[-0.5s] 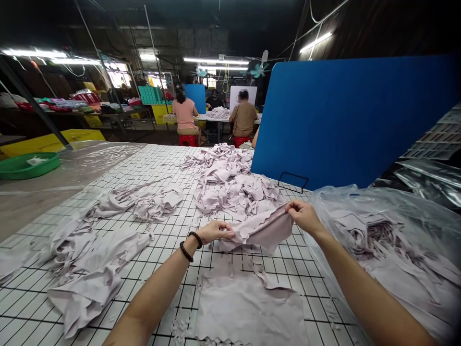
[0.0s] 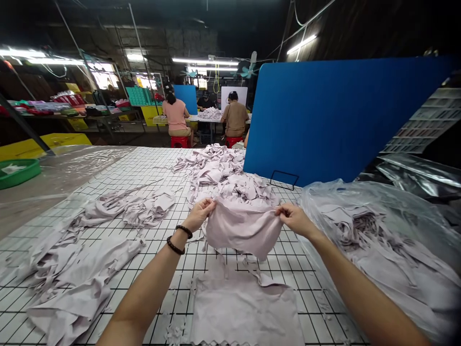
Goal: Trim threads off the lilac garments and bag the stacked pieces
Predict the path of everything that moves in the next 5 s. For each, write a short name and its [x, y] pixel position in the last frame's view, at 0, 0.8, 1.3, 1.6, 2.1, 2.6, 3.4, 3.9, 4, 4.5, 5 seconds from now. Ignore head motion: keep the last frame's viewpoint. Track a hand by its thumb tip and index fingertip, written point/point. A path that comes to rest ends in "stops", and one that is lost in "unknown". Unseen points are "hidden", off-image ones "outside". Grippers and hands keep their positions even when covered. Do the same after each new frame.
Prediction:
lilac camisole with scalloped hem: [243, 229] [241, 219] [238, 220] [235, 212] [251, 175] [246, 271] [245, 314] [246, 306] [247, 304] stops
left hand: [216, 204]/[214, 206] [223, 188]/[221, 192] [218, 189]/[213, 194] [210, 183]/[205, 188] [223, 165]/[217, 169] [209, 250]/[210, 252] outside/[202, 344] [276, 329]/[280, 321] [275, 322]/[279, 317] [272, 315]/[278, 309] [269, 313]/[276, 304]
right hand: [282, 215]/[276, 215] [282, 230]/[280, 231] [278, 225]/[278, 224] [273, 217]/[272, 207] [285, 163]/[288, 161] [290, 274]/[284, 270] outside [266, 265]/[262, 262] [256, 266]/[254, 259] [270, 242]/[267, 238] [265, 252]/[261, 255]

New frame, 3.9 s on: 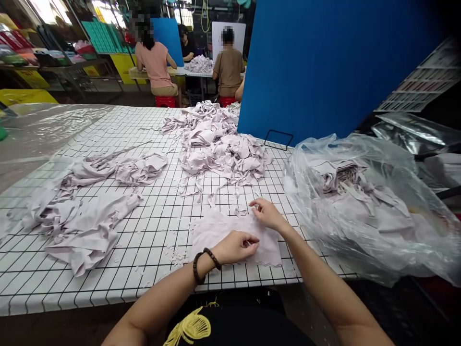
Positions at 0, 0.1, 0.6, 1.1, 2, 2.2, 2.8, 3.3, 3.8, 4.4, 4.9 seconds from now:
left hand: [258, 248]/[261, 244] [258, 244]/[261, 243] [256, 241]/[261, 238] [253, 240]/[260, 235] [255, 237]/[253, 224] [255, 237]/[254, 223] [252, 226]/[250, 214] [247, 216]/[250, 219] [251, 227]/[246, 222] [251, 223]/[246, 225] [251, 224]/[246, 225]
right hand: [254, 209]/[251, 207] [245, 210]/[243, 206] [258, 192]/[256, 190] [254, 200]/[250, 203] [254, 176]/[255, 176] [267, 169]/[267, 167] [257, 186]/[255, 183] [252, 211]/[251, 217] [252, 218]/[250, 222] [249, 221]/[254, 225] [249, 221]/[253, 225]

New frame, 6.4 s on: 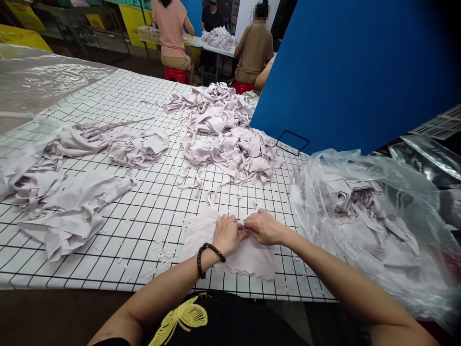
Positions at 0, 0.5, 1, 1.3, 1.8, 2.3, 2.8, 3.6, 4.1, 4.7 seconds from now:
lilac camisole with scalloped hem: [230, 246] [229, 246] [229, 246] [229, 246] [229, 246] [229, 246] [229, 244] [227, 247] [219, 245] [218, 250]
left hand: [250, 232]/[243, 233] [249, 231]/[242, 233] [249, 230]/[243, 232] [249, 230]/[244, 232] [250, 232]/[245, 230] [248, 232]/[243, 234] [249, 239]/[245, 226] [215, 210]/[215, 206] [210, 204]/[217, 206] [211, 196]/[219, 197]
right hand: [248, 229]/[250, 233] [252, 233]/[248, 232] [250, 233]/[251, 233] [250, 231]/[252, 233] [249, 230]/[251, 232] [253, 237]/[253, 236] [259, 197]/[257, 195] [224, 191]/[221, 191] [235, 184]/[235, 185] [222, 212]/[220, 216]

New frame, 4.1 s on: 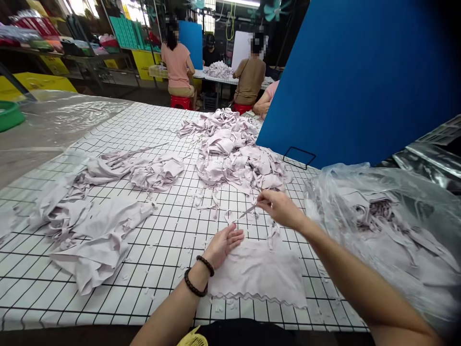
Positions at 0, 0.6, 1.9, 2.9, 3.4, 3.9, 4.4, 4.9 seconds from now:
lilac camisole with scalloped hem: hidden hidden hidden hidden hidden [246, 182] [253, 195] [250, 194]
left hand: [233, 224]/[239, 226] [235, 217]/[243, 218] [242, 249]/[236, 247] [240, 250]/[234, 248] [240, 254]/[241, 240] [220, 218]/[221, 213] [249, 189]/[248, 192] [237, 204]/[233, 195]
right hand: [257, 204]/[257, 205] [249, 234]/[245, 237] [238, 243]/[240, 242] [237, 243]/[240, 242] [233, 202]/[240, 206] [246, 183]/[246, 185] [271, 175]/[267, 173] [264, 175]/[260, 176]

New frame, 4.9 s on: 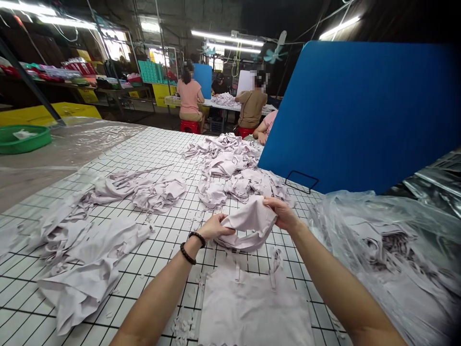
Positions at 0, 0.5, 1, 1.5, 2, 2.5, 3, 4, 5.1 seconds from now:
lilac camisole with scalloped hem: [249, 222] [239, 219] [237, 213] [226, 210] [207, 223] [199, 209] [214, 203] [229, 221] [247, 230]
left hand: [236, 233]/[232, 221] [227, 204]/[244, 208] [230, 199]/[241, 196] [195, 202]/[196, 206] [216, 196]/[213, 197] [205, 180]/[199, 183] [181, 168]/[175, 169] [197, 212]/[196, 210] [230, 208]/[228, 196]
right hand: [264, 203]/[260, 203] [242, 237]/[229, 234] [252, 194]/[247, 198] [241, 184]/[244, 192] [217, 199]/[216, 204] [190, 241]/[196, 235] [258, 198]/[257, 202] [268, 213]/[274, 209] [225, 193]/[231, 192]

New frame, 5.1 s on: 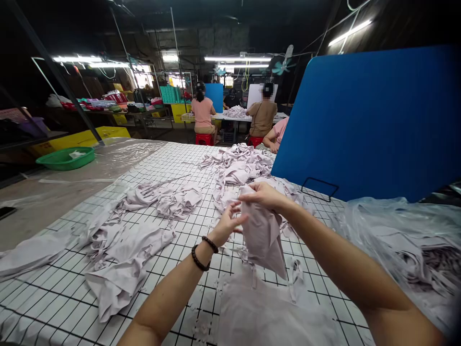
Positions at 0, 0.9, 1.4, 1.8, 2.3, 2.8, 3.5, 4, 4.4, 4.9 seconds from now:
lilac camisole with scalloped hem: [262, 234] [282, 169] [291, 186] [284, 284] [280, 316] [284, 329] [278, 322] [277, 320] [281, 320] [284, 324]
left hand: [245, 213]/[243, 202] [242, 145]/[237, 152] [246, 166]/[247, 172] unknown
right hand: [240, 198]/[246, 198] [333, 154]/[340, 153] [337, 186]/[344, 184] [336, 303]/[340, 309] outside outside [287, 247]/[290, 246] [302, 228]/[299, 226] [308, 274]/[296, 268] [317, 273]/[312, 274]

